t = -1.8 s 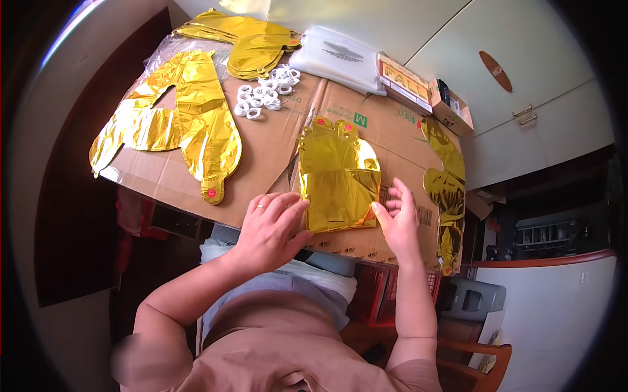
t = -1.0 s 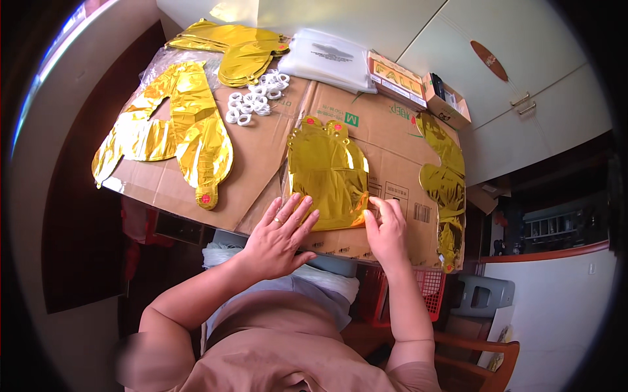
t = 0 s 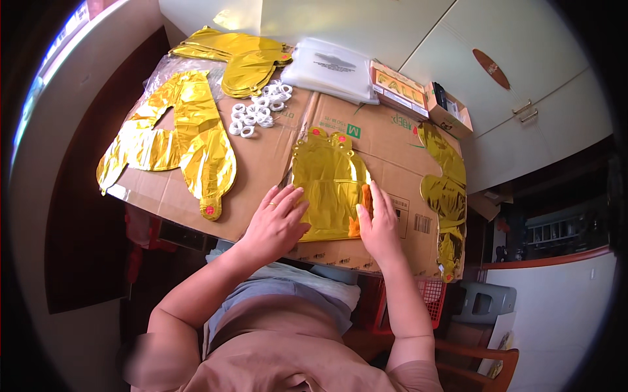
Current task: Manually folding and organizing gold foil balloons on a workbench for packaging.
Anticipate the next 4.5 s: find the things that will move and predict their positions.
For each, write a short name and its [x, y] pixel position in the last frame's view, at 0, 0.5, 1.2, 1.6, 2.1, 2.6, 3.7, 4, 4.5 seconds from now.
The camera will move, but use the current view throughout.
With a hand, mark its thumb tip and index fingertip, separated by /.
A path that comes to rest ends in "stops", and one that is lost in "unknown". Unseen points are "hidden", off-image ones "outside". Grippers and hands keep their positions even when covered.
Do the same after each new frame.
folded gold foil balloon stack: [331, 188] [330, 186] [327, 186] [327, 186] [325, 186] [327, 185] [330, 184] [324, 182] [319, 180]
left hand: [304, 227]/[305, 201] [317, 231]/[323, 211] [316, 231]/[322, 211] [316, 231]/[322, 212] [314, 231]/[320, 212] [314, 230]/[320, 211] [303, 241]/[308, 228] [303, 230]/[308, 217] [313, 224]/[320, 209]
right hand: [360, 207]/[374, 181] [360, 193]/[361, 183] [356, 191]/[355, 179] [352, 190]/[354, 174] [366, 216]/[367, 200] [365, 207]/[361, 196] [365, 202]/[363, 203] [357, 193]/[359, 197] [345, 195]/[355, 166]

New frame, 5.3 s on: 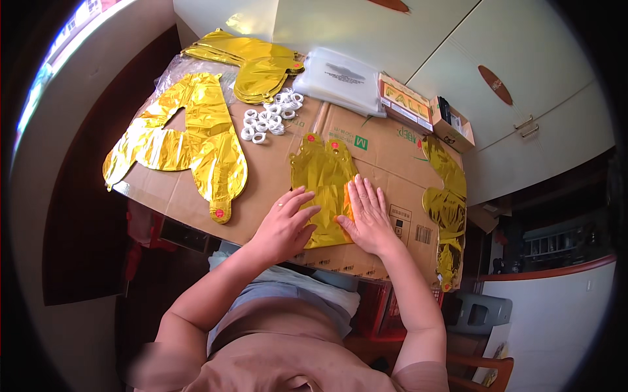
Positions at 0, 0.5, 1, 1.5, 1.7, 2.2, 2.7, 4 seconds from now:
folded gold foil balloon stack: [323, 192] [311, 261] [316, 271] [313, 269] [313, 269] [302, 306] [312, 275] [311, 281]
left hand: [312, 227]/[318, 206] [302, 280]/[311, 275] [298, 282]/[305, 279] [293, 270]/[300, 271] [290, 276]/[296, 278] [274, 317]/[275, 315] [291, 281]/[300, 277] [286, 273]/[299, 272]
right hand: [338, 218]/[353, 181] [327, 291]/[343, 255] [346, 292]/[338, 285] [336, 286]/[330, 278] [338, 291]/[333, 281] [327, 328]/[330, 323] [336, 294]/[331, 287] [338, 287]/[334, 291]

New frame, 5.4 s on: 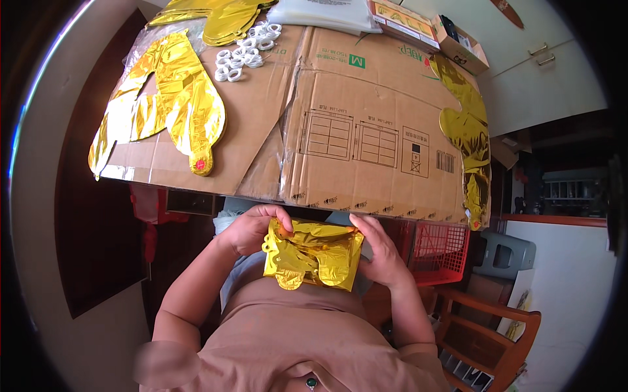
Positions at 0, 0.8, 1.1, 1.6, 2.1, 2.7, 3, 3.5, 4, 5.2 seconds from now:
folded gold foil balloon stack: [313, 253] [327, 233] [331, 229] [341, 217] [346, 169] [350, 174] [344, 175] [338, 182] [327, 192] [326, 209]
left hand: [283, 222]/[287, 225] [293, 243]/[303, 231] [300, 226]/[309, 228] [300, 214]/[313, 207] [323, 177]/[321, 131] [339, 183]/[335, 133] [330, 196]/[330, 134] [321, 198]/[322, 139] [314, 187]/[321, 139] [305, 236]/[315, 218]
right hand: [358, 253]/[351, 218] [343, 249]/[339, 243] [350, 236]/[341, 226] [372, 227]/[362, 211] [375, 167]/[378, 148] [385, 182]/[379, 172] [376, 185]/[372, 176] [370, 188]/[369, 185] [361, 198]/[358, 190] [380, 226]/[382, 216]

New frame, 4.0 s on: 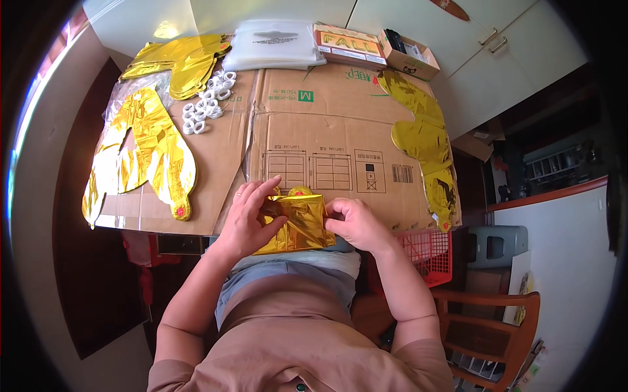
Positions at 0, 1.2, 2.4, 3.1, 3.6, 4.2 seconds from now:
folded gold foil balloon stack: [292, 221] [295, 237] [296, 235] [298, 235] [297, 235] [285, 229]
left hand: [280, 219]/[278, 176] [279, 263]/[286, 246] [289, 266]/[294, 249] [291, 265]/[298, 248] [291, 267]/[294, 247] [240, 238]/[270, 234]
right hand: [324, 222]/[321, 215] [346, 245]/[346, 235] [330, 250]/[329, 242] [336, 250]/[339, 235] [341, 244]/[338, 226] [327, 237]/[322, 234]

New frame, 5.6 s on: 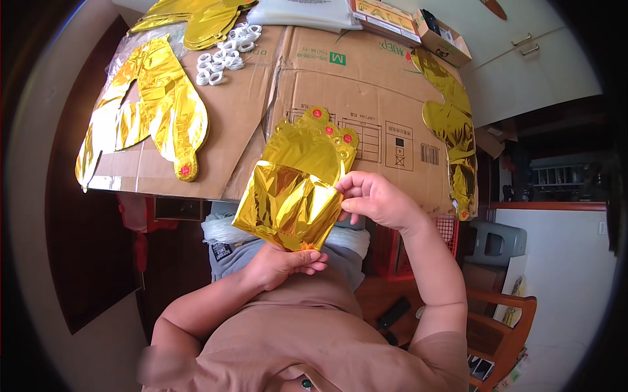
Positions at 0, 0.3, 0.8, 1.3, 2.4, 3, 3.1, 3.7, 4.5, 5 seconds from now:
folded gold foil balloon stack: [297, 181] [299, 180] [300, 174] [314, 184] [312, 180] [315, 178] [316, 177] [313, 172] [312, 171] [314, 181]
left hand: [314, 253]/[319, 243] [317, 250]/[321, 241] [319, 244]/[328, 241] [327, 251]/[335, 246] [314, 239]/[327, 249] [312, 239]/[317, 244] [309, 238]/[314, 241] [303, 237]/[311, 238] [310, 242]/[316, 241] [305, 251]/[312, 254]
right hand: [339, 204]/[333, 194] [331, 204]/[331, 186] [342, 195]/[344, 168] [341, 224]/[329, 222] [330, 238]/[329, 244] [323, 246]/[317, 248] [319, 246]/[316, 252] [317, 249]/[319, 259] [324, 235]/[324, 244] [339, 209]/[332, 222]

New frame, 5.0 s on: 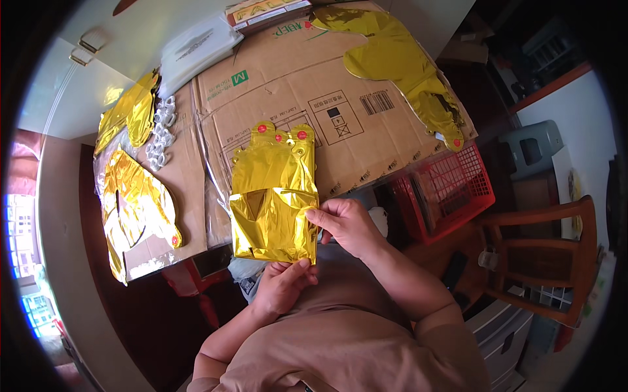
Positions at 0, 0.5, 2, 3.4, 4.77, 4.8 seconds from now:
folded gold foil balloon stack: [275, 196] [282, 197] [304, 221] [312, 266] [304, 211] [302, 212]
left hand: [300, 260]/[308, 260] [309, 262]/[318, 257] [280, 235]/[290, 236] [266, 249]/[274, 249] [268, 250]/[280, 245] [271, 252]/[283, 248]
right hand: [306, 211]/[311, 224] [311, 212]/[312, 224] [340, 218]/[340, 228] [350, 228]/[341, 235] [334, 224]/[331, 222] [333, 222]/[329, 222]

